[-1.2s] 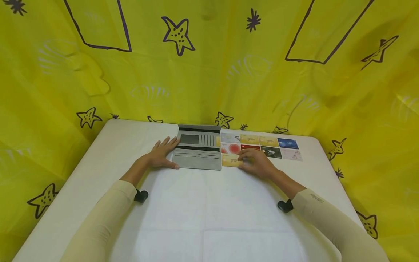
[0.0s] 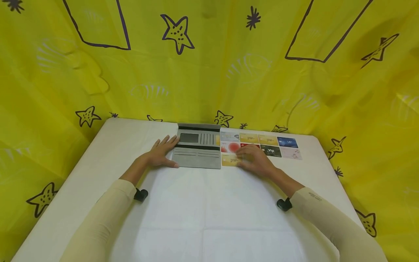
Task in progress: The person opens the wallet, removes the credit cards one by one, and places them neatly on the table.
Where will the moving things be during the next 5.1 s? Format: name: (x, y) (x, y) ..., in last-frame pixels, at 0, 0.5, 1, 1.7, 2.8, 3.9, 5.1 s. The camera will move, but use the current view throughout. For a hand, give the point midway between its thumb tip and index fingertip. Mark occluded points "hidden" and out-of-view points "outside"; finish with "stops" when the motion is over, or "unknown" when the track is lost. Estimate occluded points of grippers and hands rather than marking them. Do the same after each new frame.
right hand: (240, 160) (235, 149) (227, 141) (221, 139) (221, 139) (222, 140) (231, 143)

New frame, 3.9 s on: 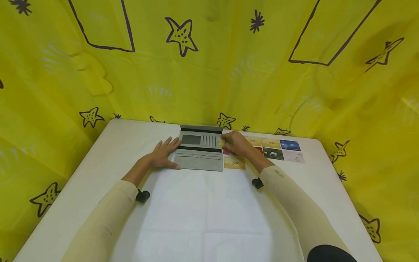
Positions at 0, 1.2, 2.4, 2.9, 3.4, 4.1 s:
gold credit card: (221, 143) (226, 143) (234, 149) (239, 152) (247, 157) (254, 161)
right hand: (224, 141) (233, 145) (244, 153) (250, 156) (258, 162) (265, 165)

